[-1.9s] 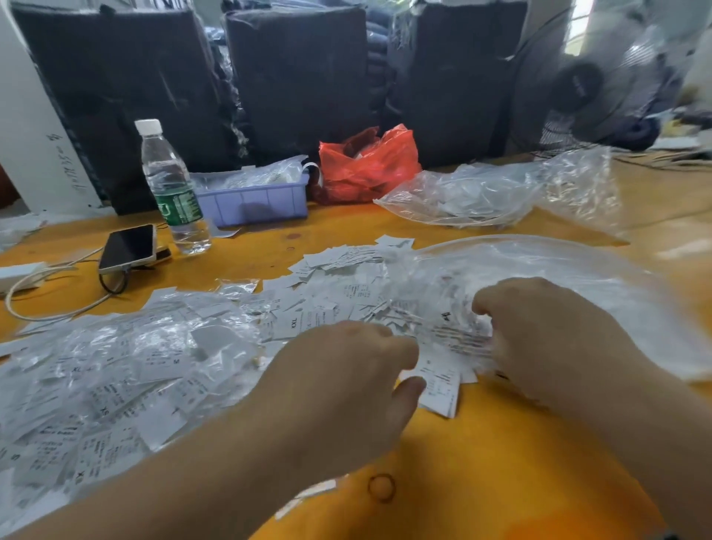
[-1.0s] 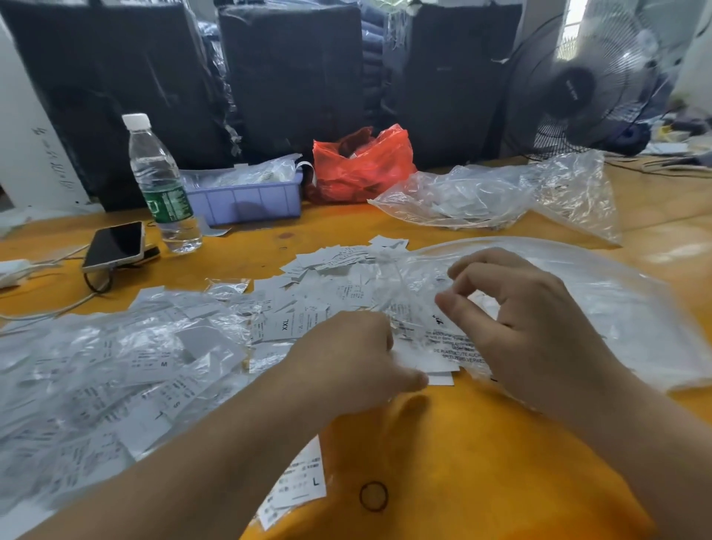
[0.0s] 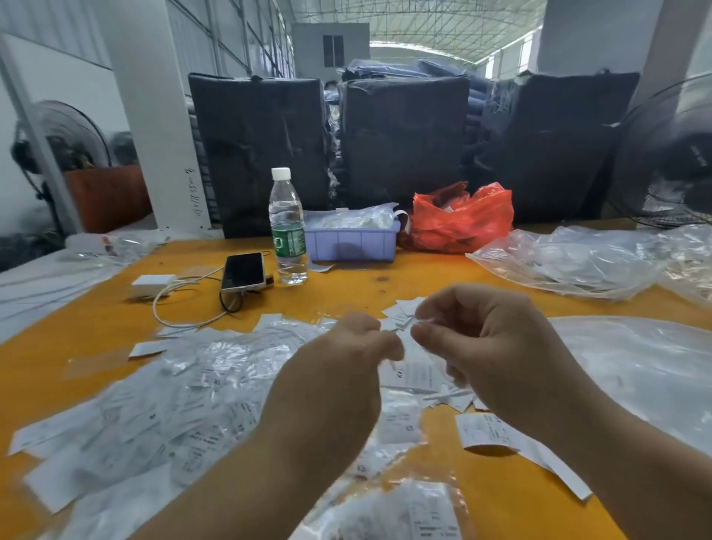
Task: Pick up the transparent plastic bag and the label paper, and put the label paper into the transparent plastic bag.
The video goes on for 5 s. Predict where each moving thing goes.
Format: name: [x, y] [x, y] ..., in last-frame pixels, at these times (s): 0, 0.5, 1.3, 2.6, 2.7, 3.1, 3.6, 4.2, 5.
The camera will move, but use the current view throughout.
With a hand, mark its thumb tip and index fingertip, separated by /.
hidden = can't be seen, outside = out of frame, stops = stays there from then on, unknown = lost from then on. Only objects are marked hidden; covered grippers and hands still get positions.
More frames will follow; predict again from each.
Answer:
white size S paper label: [407, 382] [323, 350] [333, 351] [337, 367] [335, 365] [333, 365] [320, 351] [327, 366] [331, 364]
small transparent plastic bag: [417, 351] [368, 373] [377, 390] [375, 405] [375, 404] [376, 404] [365, 408] [369, 415] [376, 412]
left hand: [373, 344]/[411, 343] [315, 347]/[358, 344] [346, 371]/[344, 330] [349, 396]/[360, 381] [346, 394]/[359, 381] [359, 401]/[356, 381] [355, 386]/[346, 366] [362, 408]/[359, 389] [354, 391]/[357, 369]
right hand: [409, 330]/[416, 326] [353, 387]/[344, 338] [352, 403]/[360, 328] [347, 421]/[352, 346] [348, 422]/[351, 345] [348, 418]/[355, 342] [349, 391]/[354, 407] [351, 408]/[354, 423] [362, 386]/[354, 398]

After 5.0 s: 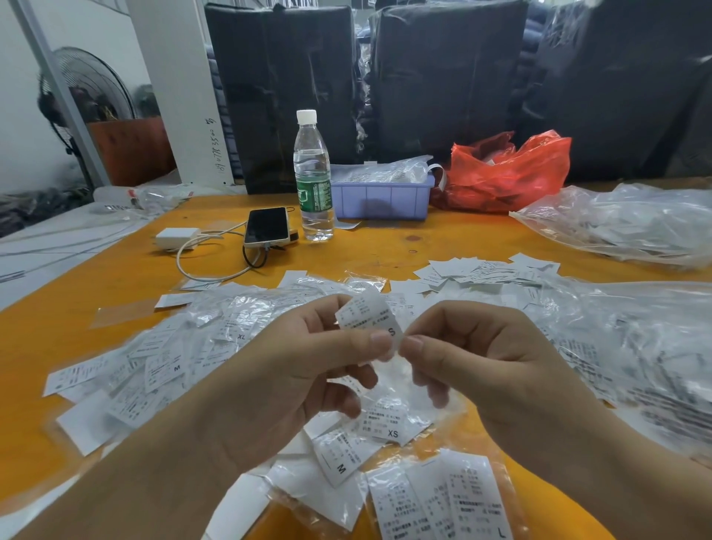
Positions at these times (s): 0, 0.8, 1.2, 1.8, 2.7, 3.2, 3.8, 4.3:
white size S paper label: [369, 322] [378, 322] [397, 302] [418, 288] [424, 304] [427, 306] [423, 334] [419, 346]
small transparent plastic bag: [421, 379] [406, 380] [411, 371] [414, 368] [400, 372] [389, 362] [390, 363] [384, 356]
left hand: [397, 354]/[398, 329] [393, 338]/[390, 336] [395, 343]/[399, 336] [407, 344]/[405, 345] [403, 341]/[400, 349] [395, 326]/[402, 332] [402, 338]/[403, 330] [407, 353]/[399, 313]
right hand: [404, 349]/[394, 361] [404, 361]/[393, 374] [410, 339]/[401, 357] [419, 336]/[406, 348] [425, 324]/[398, 326] [421, 345]/[398, 322] [401, 365]/[396, 354] [407, 352]/[406, 362]

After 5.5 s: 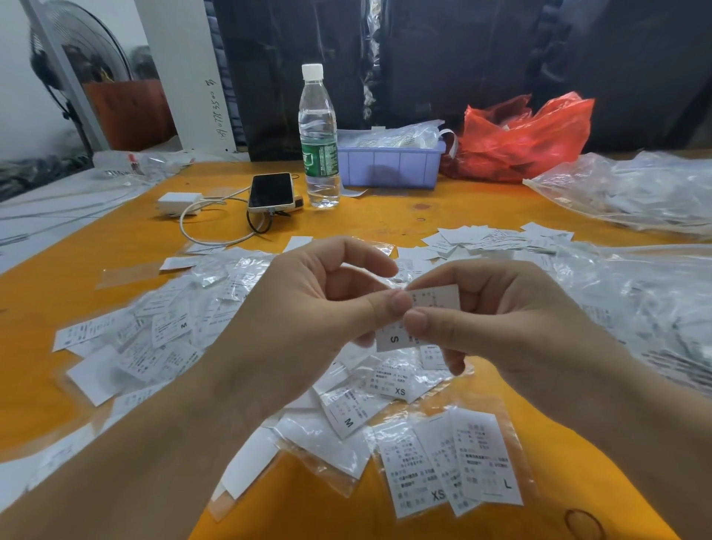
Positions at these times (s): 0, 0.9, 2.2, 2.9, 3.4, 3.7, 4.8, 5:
white size S paper label: [417, 316] [415, 294] [421, 278] [402, 293] [403, 294] [414, 301] [423, 301] [421, 302]
small transparent plastic bag: [395, 306] [387, 274] [378, 244] [367, 243] [354, 232] [362, 237] [373, 246] [375, 236]
left hand: [433, 308]/[407, 279] [401, 257]/[404, 286] [403, 278]/[420, 275] [399, 272]/[411, 247] [385, 252]/[407, 246] [396, 264]/[416, 259] [412, 280]/[428, 273] [414, 267]/[427, 272]
right hand: [407, 334]/[399, 322] [425, 298]/[421, 315] [419, 279]/[415, 289] [403, 303]/[393, 312] [401, 304]/[386, 299] [407, 300]/[394, 293] [406, 296]/[402, 302] [414, 289]/[404, 301]

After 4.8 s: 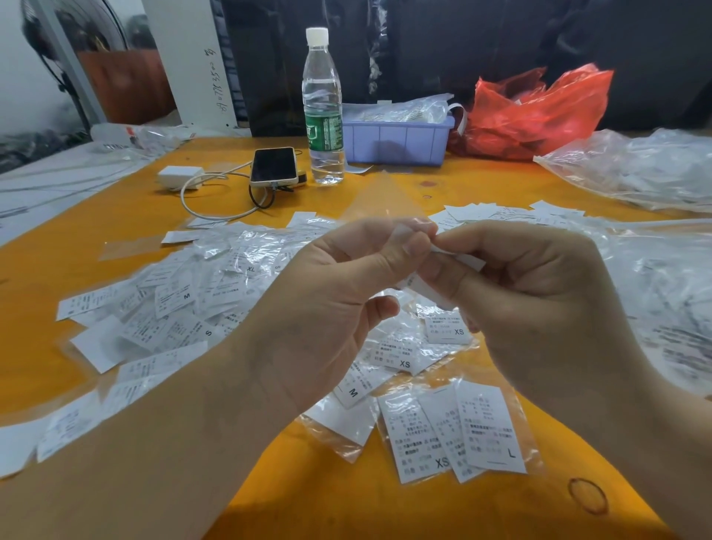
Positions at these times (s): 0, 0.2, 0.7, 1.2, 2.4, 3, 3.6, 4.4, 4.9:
white size S paper label: [434, 267] [432, 269] [431, 242] [416, 246] [417, 273] [411, 254] [406, 254] [416, 268] [416, 269]
small transparent plastic bag: [383, 209] [385, 199] [401, 204] [396, 217] [408, 266] [411, 255] [409, 242] [414, 261] [414, 259]
left hand: [423, 245]/[439, 239] [426, 231]/[438, 239] [423, 238]/[432, 245] [414, 239]/[430, 251] [426, 260]/[427, 245] [421, 244]/[413, 234] [416, 275]/[418, 253] [413, 275]/[423, 278] [405, 242]/[414, 265]
right hand: [416, 262]/[412, 266] [424, 256]/[413, 268] [444, 238]/[431, 259] [431, 253]/[417, 261] [411, 269]/[409, 279] [437, 260]/[433, 278] [426, 275]/[417, 286] [419, 258]/[425, 286] [440, 257]/[440, 286]

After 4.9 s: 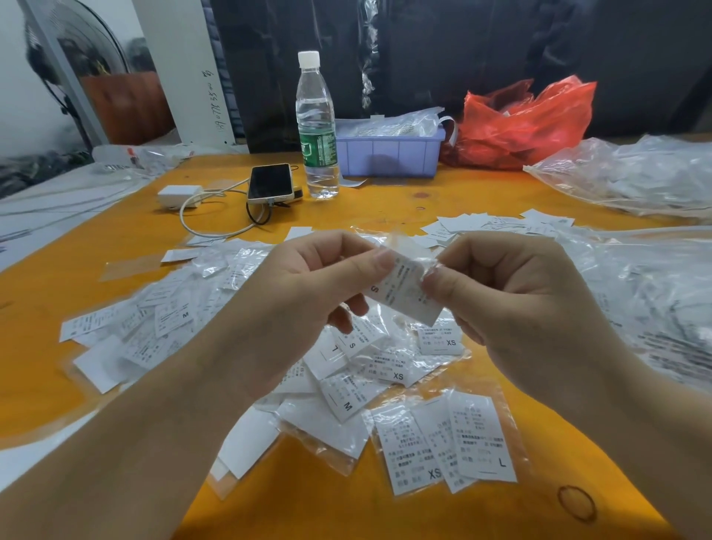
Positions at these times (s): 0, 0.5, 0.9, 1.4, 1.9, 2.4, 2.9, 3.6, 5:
white size S paper label: [403, 285] [388, 276] [390, 285] [398, 283] [401, 281] [402, 289] [394, 281] [386, 294] [369, 273]
small transparent plastic bag: [400, 276] [388, 268] [394, 279] [400, 277] [404, 278] [404, 284] [398, 279] [394, 293] [387, 298]
left hand: [391, 260]/[401, 281] [392, 257]/[383, 269] [408, 274]/[397, 282] [405, 281]/[389, 284] [407, 284]/[393, 285] [414, 284]/[386, 289] [394, 264]/[396, 285] [395, 286]/[392, 289] [391, 309]/[393, 283]
right hand: [424, 274]/[427, 301] [401, 285]/[413, 299] [400, 304]/[413, 299] [409, 311]/[424, 276] [410, 296]/[401, 290] [414, 298]/[458, 284] [432, 266]/[435, 251] [408, 284]/[420, 292] [412, 296]/[420, 323]

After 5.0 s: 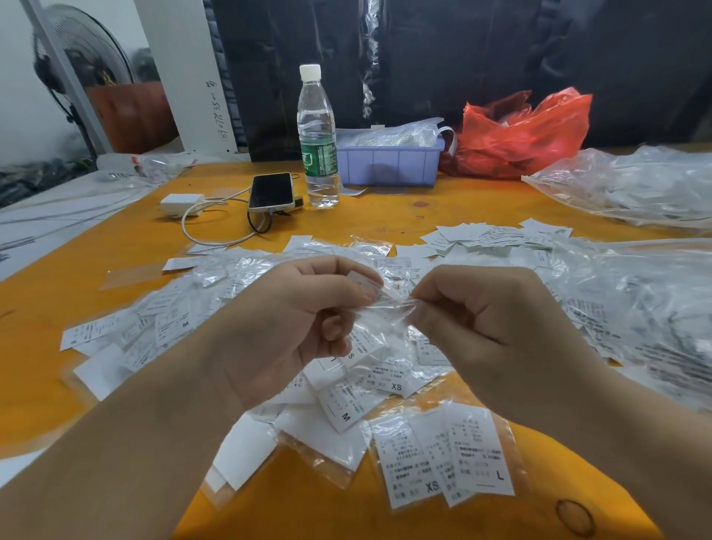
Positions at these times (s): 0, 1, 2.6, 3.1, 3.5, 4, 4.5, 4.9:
white size S paper label: [367, 285] hidden hidden hidden hidden [384, 360] stops
small transparent plastic bag: [385, 310] hidden hidden hidden hidden [392, 361] stops
white paper label: hidden hidden [513, 297] [567, 299] [508, 279] [385, 274] [368, 298] hidden
small transparent plastic bag: hidden hidden hidden [702, 341] [615, 306] [410, 285] [436, 307] [436, 283]
left hand: [389, 320]/[391, 295] [392, 304]/[389, 275] [519, 284]/[505, 293] [581, 290]/[567, 289] [515, 285]/[545, 286] [386, 254]/[401, 290] [451, 313]/[410, 320] [401, 294]/[399, 310]
right hand: [409, 308]/[417, 335] [486, 313]/[469, 318] outside/[700, 344] outside [703, 307]/[655, 246] [446, 273]/[429, 246] [412, 302]/[424, 315] [455, 260]/[461, 270]

